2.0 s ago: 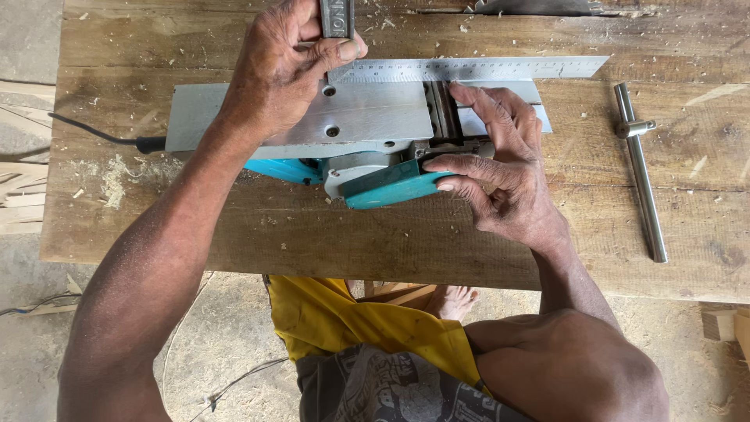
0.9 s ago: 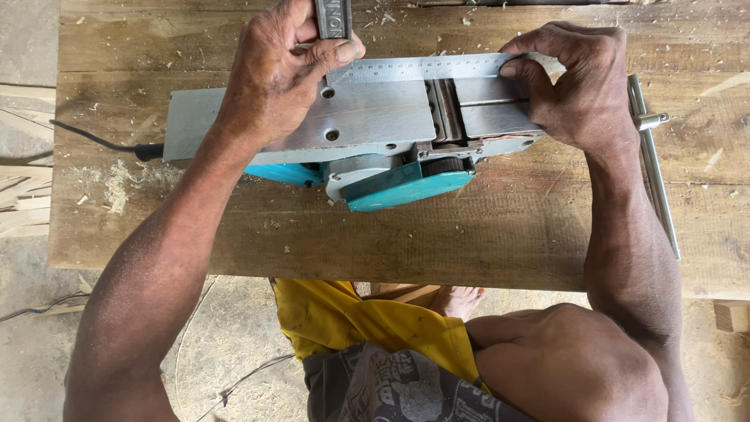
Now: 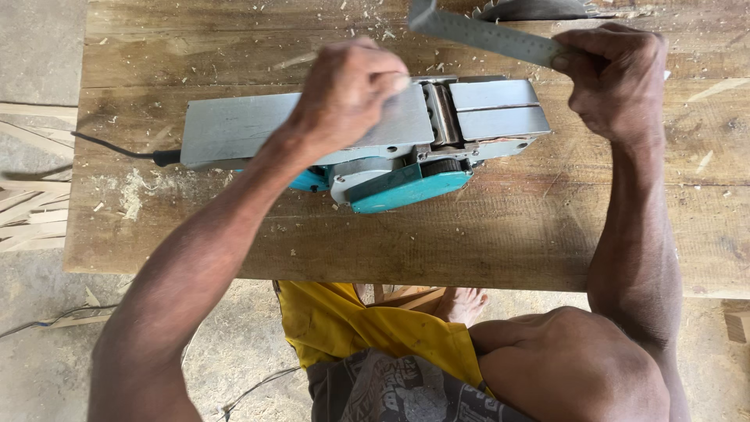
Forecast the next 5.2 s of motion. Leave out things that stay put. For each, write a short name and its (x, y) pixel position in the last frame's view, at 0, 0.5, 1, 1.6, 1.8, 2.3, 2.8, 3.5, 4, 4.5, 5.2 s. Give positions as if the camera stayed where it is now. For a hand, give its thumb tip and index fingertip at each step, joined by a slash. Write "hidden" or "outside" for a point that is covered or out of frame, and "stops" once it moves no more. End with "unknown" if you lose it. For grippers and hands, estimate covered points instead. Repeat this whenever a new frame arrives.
steel try square: (475, 33) (488, 71) stops
teal electric hand planer: (375, 135) (391, 132) (388, 129) (387, 128) (388, 127) (388, 129) (390, 136) (467, 137) (533, 153) (399, 145) (363, 141)
left hand: (400, 77)/(401, 87) (442, 80)/(433, 88) (444, 86)/(433, 91) (447, 84)/(438, 90) (448, 82)/(438, 91) (451, 105)/(438, 92) (448, 103)/(438, 94) (450, 102)/(447, 88) (475, 106)/(473, 91) (440, 94)/(422, 85) (429, 81)/(423, 90)
right hand: (566, 52)/(560, 42) (501, 108)/(501, 112) (464, 143)/(465, 140) (471, 147)/(468, 136) (471, 148)/(468, 138) (468, 148)/(465, 136) (514, 101)/(511, 106) (573, 87)/(559, 88) (543, 155)/(548, 149) (508, 143)/(519, 110) (558, 67)/(548, 69)

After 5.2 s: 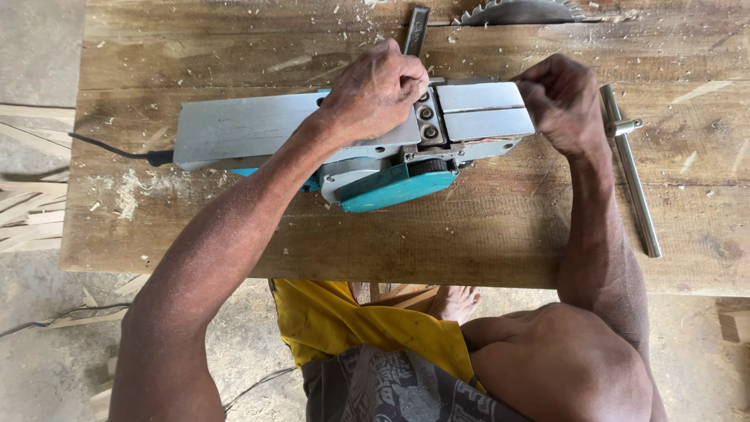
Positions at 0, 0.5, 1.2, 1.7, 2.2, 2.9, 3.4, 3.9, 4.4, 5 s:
small metal socket with blue band: hidden (533, 129) hidden hidden hidden hidden hidden (536, 66) (462, 37) (419, 74)
left hand: (417, 91)/(411, 99) (416, 91)/(419, 88) (415, 89)/(422, 90) (418, 90)/(424, 92) (418, 90)/(427, 92) (418, 90)/(425, 92) (423, 94)/(423, 95) (419, 92)/(421, 89) (417, 90)/(419, 83) (426, 99)/(414, 48)
right hand: (532, 85)/(524, 86) (483, 122)/(489, 124) (453, 140)/(450, 134) (455, 139)/(452, 136) (451, 144)/(451, 140) (445, 142)/(446, 135) (451, 143)/(450, 137) (518, 70)/(511, 58) (463, 49)/(456, 43) (429, 74)/(421, 60)

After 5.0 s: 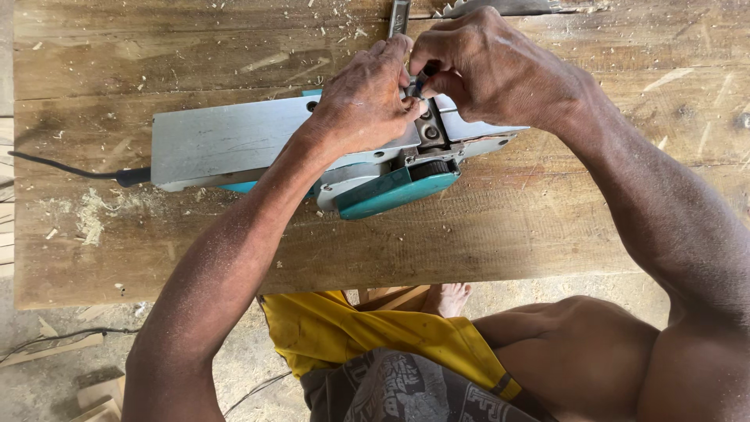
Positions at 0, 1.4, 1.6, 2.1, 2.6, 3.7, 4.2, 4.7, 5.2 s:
teal electric hand planer: (352, 150) (354, 156) (352, 155) (350, 152) (352, 154) (355, 151) (354, 152) (355, 153) (358, 166)
small metal socket with blue band: (416, 88) hidden hidden (425, 106) hidden (436, 112) (438, 131) (442, 115) (444, 126)
left hand: (420, 111)/(408, 59) (419, 111)/(406, 74) (417, 109)/(407, 74) (413, 100)/(409, 64) (413, 100)/(409, 69) (415, 99)/(413, 70) (414, 100)/(412, 66) (411, 96)/(410, 66) (365, 56)/(364, 39)
right hand: (426, 88)/(419, 74) (422, 81)/(422, 70) (418, 78)/(414, 76) (430, 104)/(421, 94) (415, 111)/(439, 85) (438, 120)/(432, 107) (445, 135)/(428, 121) (427, 134)/(444, 113) (441, 119)/(472, 121)

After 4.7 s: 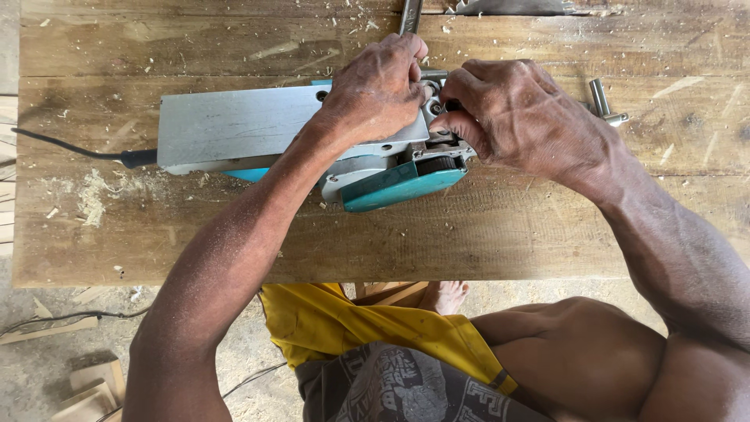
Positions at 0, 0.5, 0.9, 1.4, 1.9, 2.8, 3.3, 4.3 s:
steel try square: (410, 16) (410, 16) (456, 99) (416, 93) (486, 133) (479, 118) (474, 121) (469, 121)
teal electric hand planer: (360, 143) (362, 157) (362, 157) (362, 157) (362, 157) (383, 161) stops
small metal socket with blue band: (450, 108) (452, 120) (490, 161) (522, 195) hidden hidden hidden hidden
left hand: (417, 89)/(417, 58) (371, 46)/(371, 28) (398, 52)/(396, 44) (362, 31)/(357, 44) (372, 47)/(371, 36) (363, 78)/(366, 59) (363, 81)/(366, 67) (367, 81)/(366, 68)
right hand: (434, 127)/(452, 106) (449, 112)/(480, 116) (583, 122)/(580, 140) (527, 182)/(533, 184) (459, 214)/(474, 188) (453, 222)/(456, 195) (450, 218)/(450, 200) (451, 217)/(445, 200)

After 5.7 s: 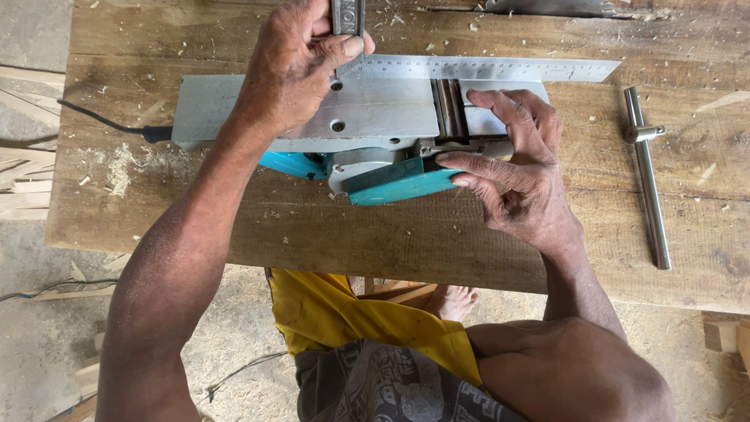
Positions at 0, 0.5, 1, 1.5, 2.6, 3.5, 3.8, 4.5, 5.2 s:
steel try square: (416, 68) (416, 81) (442, 160) (452, 80) (372, 65) (383, 79) (384, 68) (405, 69) (406, 73)
teal electric hand planer: (374, 128) (335, 133) (335, 133) (335, 133) (335, 133) (335, 133) (335, 133) (361, 131) (361, 135)
small metal socket with blue band: hidden hidden (155, 104) outside (15, 50) hidden hidden (592, 76) (592, 76)
left hand: (355, 43)/(358, 20) (379, 45)/(381, 21) (177, 20)/(171, 9) (155, 3)/(169, 12) (20, 54)/(16, 43) (446, 235)/(454, 219) (327, 72)/outside (362, 67)/(350, 56) (361, 71)/(353, 60)
right hand: (452, 187)/(446, 167) (512, 76)/(496, 73) (539, 185)/(528, 171) (540, 96)/(531, 81) (479, 46)/(458, 61) (473, 65)/(463, 78) (484, 59)/(470, 67) (435, 198)/(443, 166) (438, 201)/(446, 170)

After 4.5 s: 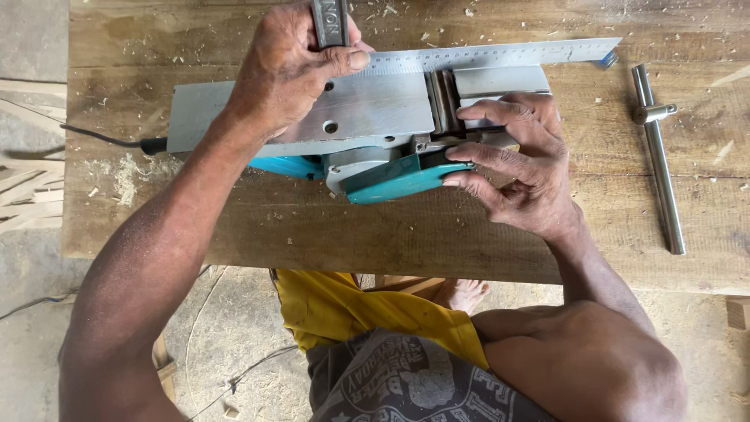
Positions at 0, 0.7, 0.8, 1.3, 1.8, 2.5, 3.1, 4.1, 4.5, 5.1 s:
steel try square: (410, 61) (412, 64) (412, 64) (417, 69) (415, 67) (413, 74) (412, 76) (413, 83) (409, 78) (413, 86)
left hand: (366, 62)/(353, 51) (366, 65)/(356, 55) (367, 65)/(358, 53) (372, 65)/(362, 57) (370, 71)/(359, 59) (371, 73)/(361, 65) (370, 76)/(360, 67) (371, 82)/(363, 77) stops
right hand: (448, 191)/(455, 158) (451, 194)/(458, 161) (450, 194)/(459, 162) (457, 190)/(465, 163) (529, 61)/(521, 63) (530, 59)/(522, 61) (529, 62)/(522, 67) (533, 59)/(517, 68) (540, 56)/(519, 66) (534, 65)/(517, 72)

